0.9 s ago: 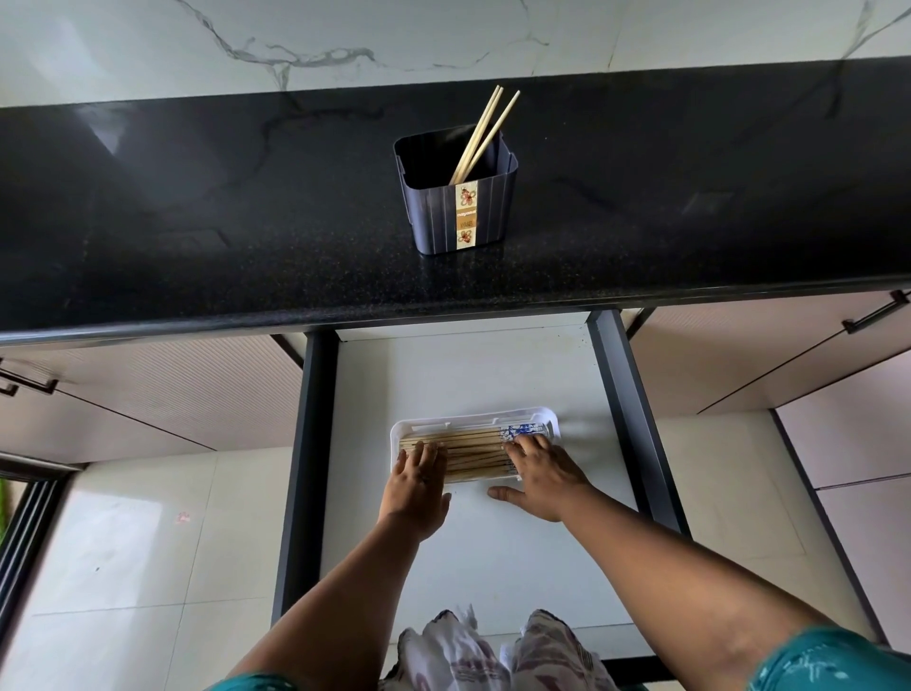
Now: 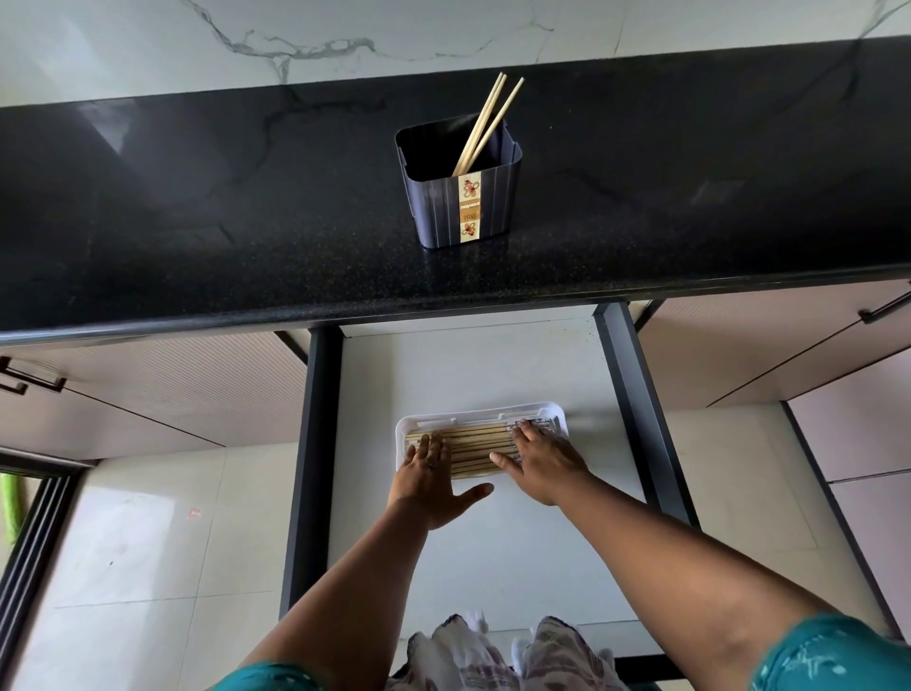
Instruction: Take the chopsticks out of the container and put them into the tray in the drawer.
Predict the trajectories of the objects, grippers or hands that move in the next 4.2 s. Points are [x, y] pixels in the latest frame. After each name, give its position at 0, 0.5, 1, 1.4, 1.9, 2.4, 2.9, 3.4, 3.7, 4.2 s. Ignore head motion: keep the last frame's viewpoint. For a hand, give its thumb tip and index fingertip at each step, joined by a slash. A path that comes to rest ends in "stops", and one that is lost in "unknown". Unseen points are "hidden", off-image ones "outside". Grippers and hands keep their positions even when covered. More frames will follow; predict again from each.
bunch of wooden chopsticks: [477, 140] [477, 140] [477, 140] [477, 140] [477, 140] [477, 140] [477, 123] [476, 96] [500, 99] [466, 432]
left hand: [489, 485]/[440, 432] [494, 489]/[437, 434] [379, 421]/[394, 441] [394, 421]/[405, 439] [464, 397]/[432, 372] [460, 176]/[446, 130] [452, 164]/[451, 107] [442, 141]/[425, 88] [409, 176]/[422, 181] [417, 412]/[434, 415]
right hand: [493, 452]/[517, 421] [491, 462]/[516, 431] [577, 426]/[570, 429] [570, 424]/[557, 433] [526, 397]/[541, 372] [479, 157]/[481, 160] [451, 119]/[448, 125] [469, 75]/[463, 88] [487, 72]/[476, 88] [489, 436]/[473, 422]

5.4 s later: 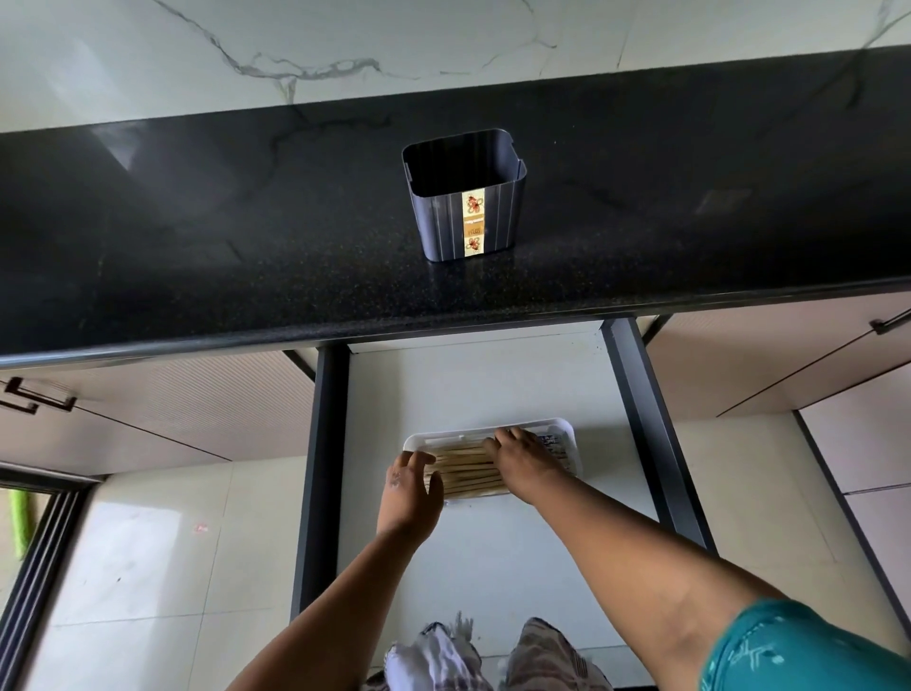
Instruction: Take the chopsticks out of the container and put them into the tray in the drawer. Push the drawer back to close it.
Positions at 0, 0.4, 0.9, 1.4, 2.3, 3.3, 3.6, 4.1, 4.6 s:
kitchen drawer with ribbed front: [491, 502] [491, 502] [491, 502] [491, 502] [491, 502] [500, 492] [489, 401] [481, 350] [479, 350]
left hand: [432, 476]/[430, 460] [412, 465]/[418, 479] [405, 462]/[415, 462] [398, 487]/[411, 449] [477, 560]/[474, 565] [490, 666]/[460, 591] [465, 518]/[446, 450] [468, 399]/[443, 339] [461, 379]/[441, 333]
right hand: [511, 455]/[491, 440] [506, 473]/[516, 446] [561, 440]/[569, 432] [576, 470]/[576, 461] [561, 559]/[564, 557] [566, 649]/[562, 577] [547, 507]/[553, 443] [544, 383]/[537, 330] [510, 372]/[532, 327]

